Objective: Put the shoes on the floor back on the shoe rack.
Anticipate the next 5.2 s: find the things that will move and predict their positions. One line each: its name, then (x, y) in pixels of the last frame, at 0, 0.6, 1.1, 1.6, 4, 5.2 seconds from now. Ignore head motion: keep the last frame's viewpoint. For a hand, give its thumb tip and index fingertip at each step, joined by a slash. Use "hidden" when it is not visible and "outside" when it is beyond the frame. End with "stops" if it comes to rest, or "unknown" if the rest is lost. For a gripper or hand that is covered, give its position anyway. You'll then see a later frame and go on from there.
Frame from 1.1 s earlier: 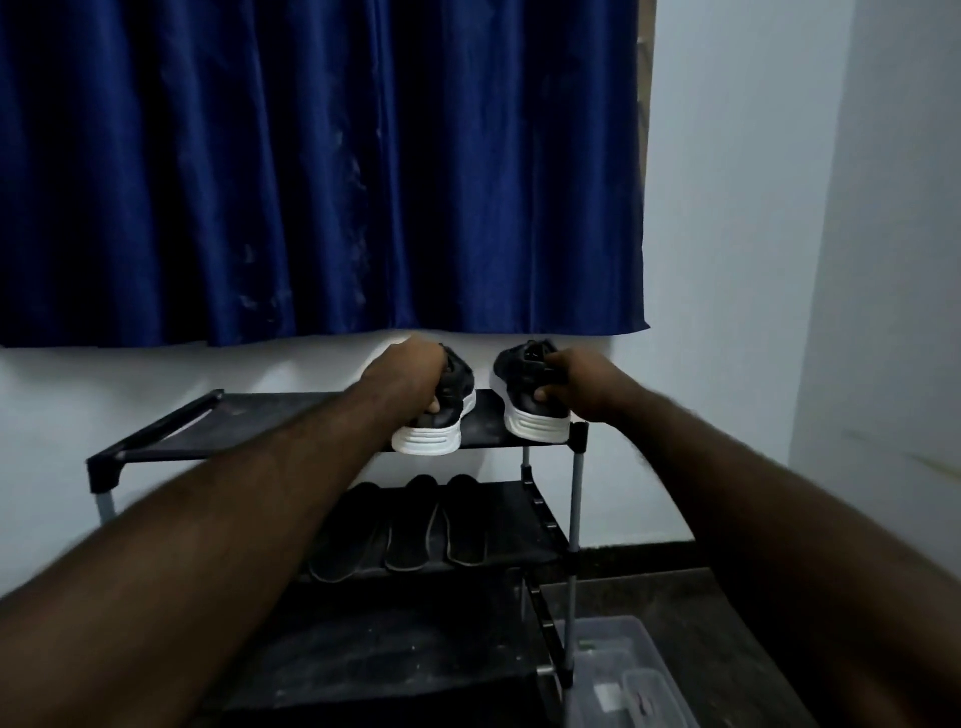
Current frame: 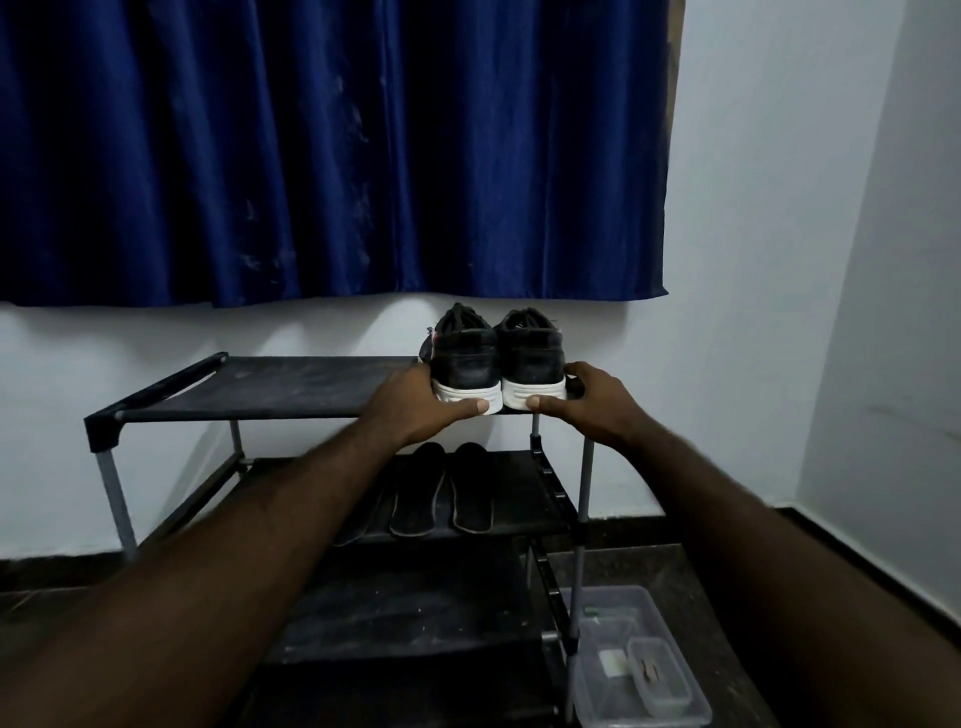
left hand: (486, 406)/(461, 377) (502, 405)/(476, 374) (499, 399)/(437, 363) (496, 403)/(449, 361) outside outside
right hand: (527, 399)/(550, 374) (522, 395)/(546, 385) (517, 384)/(549, 394) (520, 392)/(555, 385) outside outside

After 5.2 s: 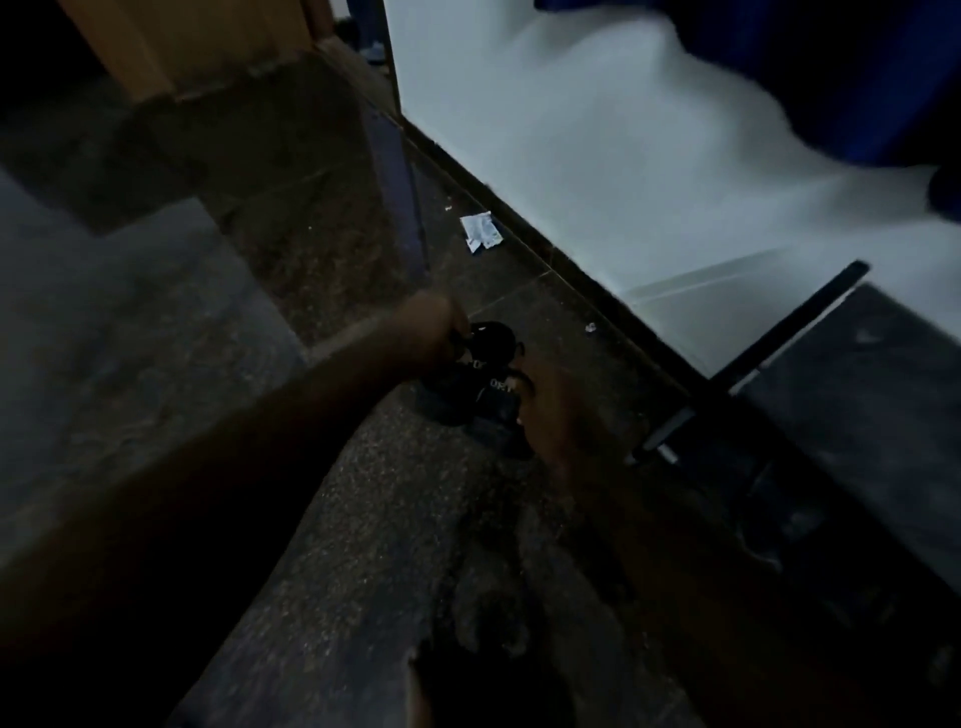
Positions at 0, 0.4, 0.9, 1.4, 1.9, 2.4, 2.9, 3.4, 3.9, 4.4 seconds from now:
black sports shoe with white stripes: (458, 372) (609, 200) outside outside outside outside outside outside outside outside
black sports shoe with white stripes: (502, 405) (674, 356) outside outside outside outside outside outside outside outside
left hand: (453, 353)/(453, 353) (590, 181)/(619, 172) unknown
right hand: (519, 383)/(512, 371) (736, 366)/(746, 246) unknown

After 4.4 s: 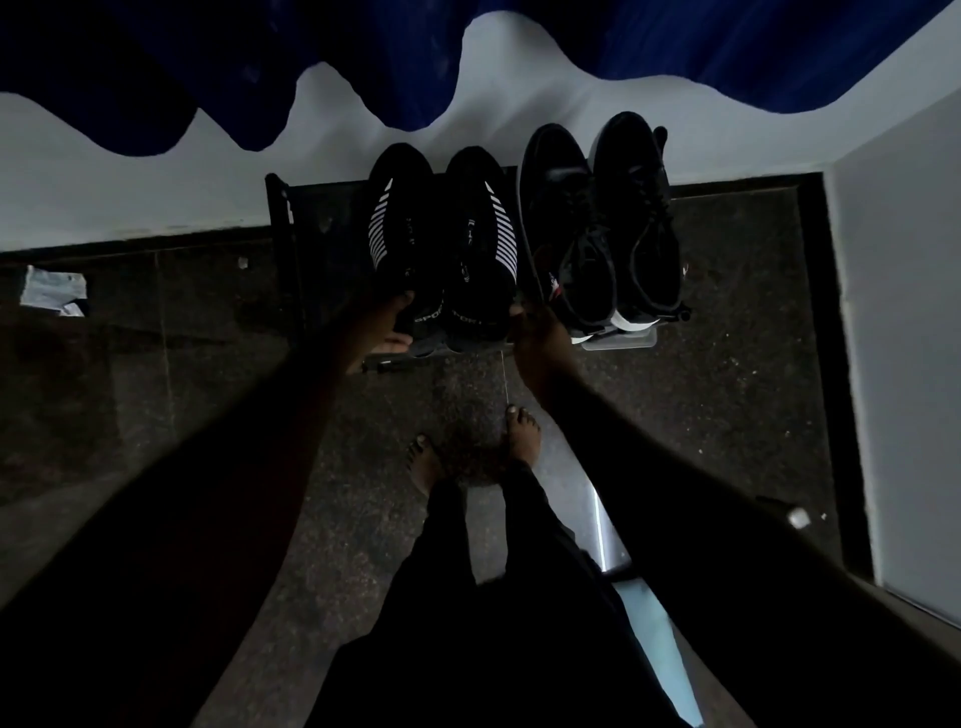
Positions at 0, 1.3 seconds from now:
left hand: (411, 290)/(396, 290) (575, 305)/(557, 283)
right hand: (510, 305)/(510, 310) (653, 290)/(657, 283)

